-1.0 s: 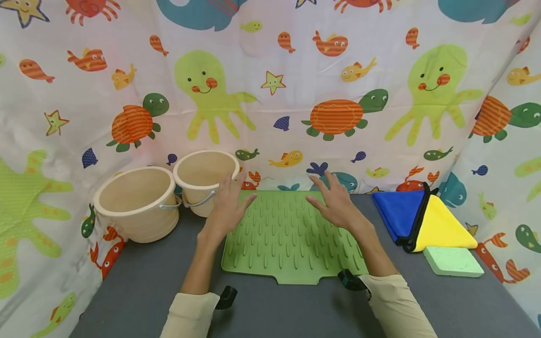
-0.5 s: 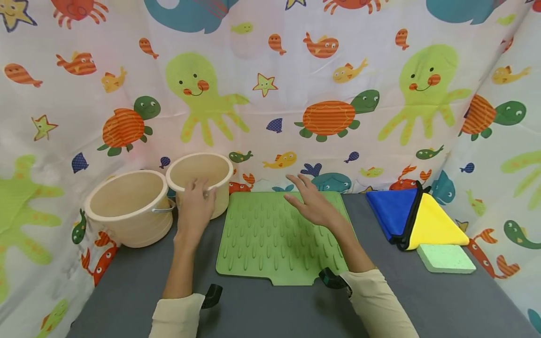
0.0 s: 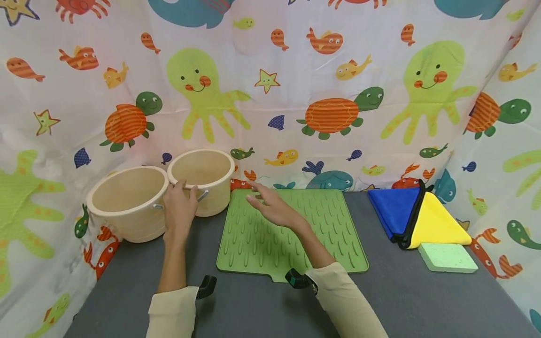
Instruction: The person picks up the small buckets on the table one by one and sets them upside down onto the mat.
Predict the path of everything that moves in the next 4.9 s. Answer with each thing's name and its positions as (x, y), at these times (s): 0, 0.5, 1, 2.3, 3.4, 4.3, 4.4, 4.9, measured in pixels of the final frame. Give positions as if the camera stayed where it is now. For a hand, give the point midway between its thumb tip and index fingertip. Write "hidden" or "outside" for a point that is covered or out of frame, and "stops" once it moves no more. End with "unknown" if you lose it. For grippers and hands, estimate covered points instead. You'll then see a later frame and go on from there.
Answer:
small beige plastic bucket: (203, 182) (204, 183) (209, 173) (234, 164) (262, 166) (270, 170) (268, 171) (260, 180)
left hand: (195, 183) (201, 187) (203, 177) (227, 172) (260, 173) (226, 158) (225, 158) (214, 158)
right hand: (250, 188) (236, 191) (241, 184) (262, 177) (277, 171) (298, 166) (298, 166) (298, 171)

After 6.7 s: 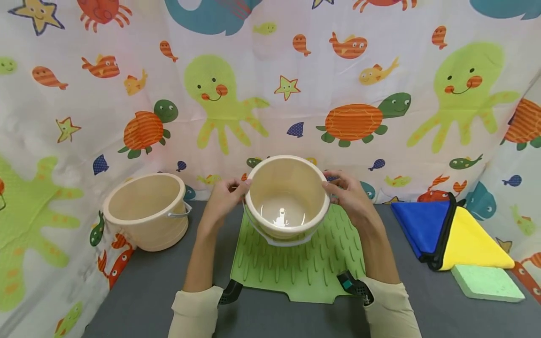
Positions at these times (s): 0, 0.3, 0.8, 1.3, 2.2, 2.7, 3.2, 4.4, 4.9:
small beige plastic bucket: (287, 198) (289, 203) (286, 205) (281, 211) (279, 193) (281, 184) (281, 179) (275, 183) (274, 202)
left hand: (254, 184) (255, 187) (256, 178) (258, 180) (264, 185) (270, 186) (272, 199) (264, 220) (258, 201)
right hand: (324, 176) (325, 180) (319, 183) (313, 194) (306, 192) (311, 191) (311, 198) (302, 214) (303, 232)

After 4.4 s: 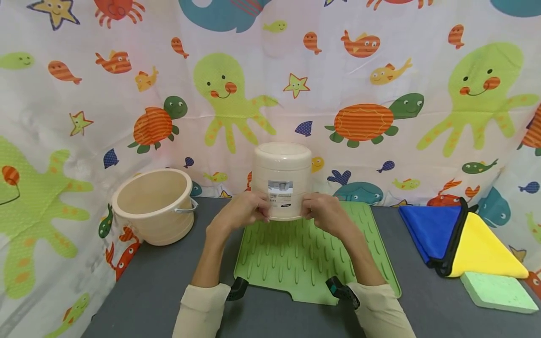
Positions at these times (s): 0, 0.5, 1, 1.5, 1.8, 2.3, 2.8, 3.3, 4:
small beige plastic bucket: (281, 182) (280, 201) (280, 203) (280, 203) (280, 206) (280, 212) (278, 218) stops
left hand: (270, 219) (265, 200) (270, 184) (269, 185) (268, 188) (268, 190) (265, 197) (266, 192) (266, 193)
right hand: (309, 214) (309, 232) (306, 237) (304, 188) (303, 184) (301, 197) (300, 207) (299, 210) (296, 202)

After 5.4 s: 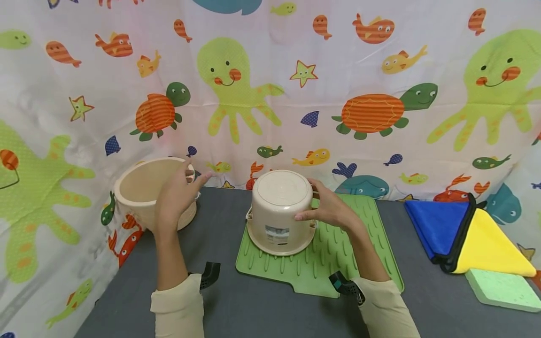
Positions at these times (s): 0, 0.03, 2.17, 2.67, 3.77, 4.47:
small beige plastic bucket: (156, 194) (156, 194) hidden (204, 199) (195, 163) (253, 137)
right hand: (301, 196) (301, 196) (301, 195) (300, 195) (303, 191) (282, 190)

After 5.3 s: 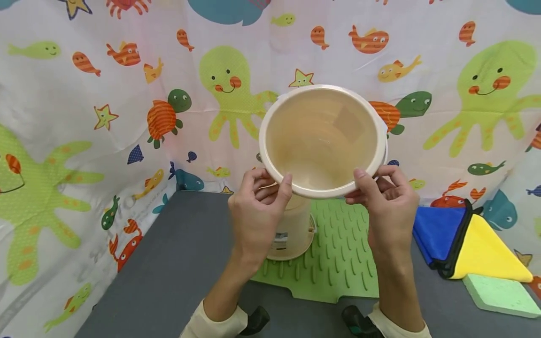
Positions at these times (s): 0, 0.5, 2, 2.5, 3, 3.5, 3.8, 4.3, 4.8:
small beige plastic bucket: (323, 143) (335, 159) (359, 160) (364, 161) (376, 167) (384, 172) (385, 181) (375, 206) (362, 220)
left hand: (284, 176) (294, 182) (313, 195) (320, 187) (339, 179) (344, 182) (350, 188) (349, 201) (342, 203)
right hand: (363, 170) (399, 159) (408, 203) (416, 201) (420, 202) (416, 191) (412, 185) (399, 192) (386, 206)

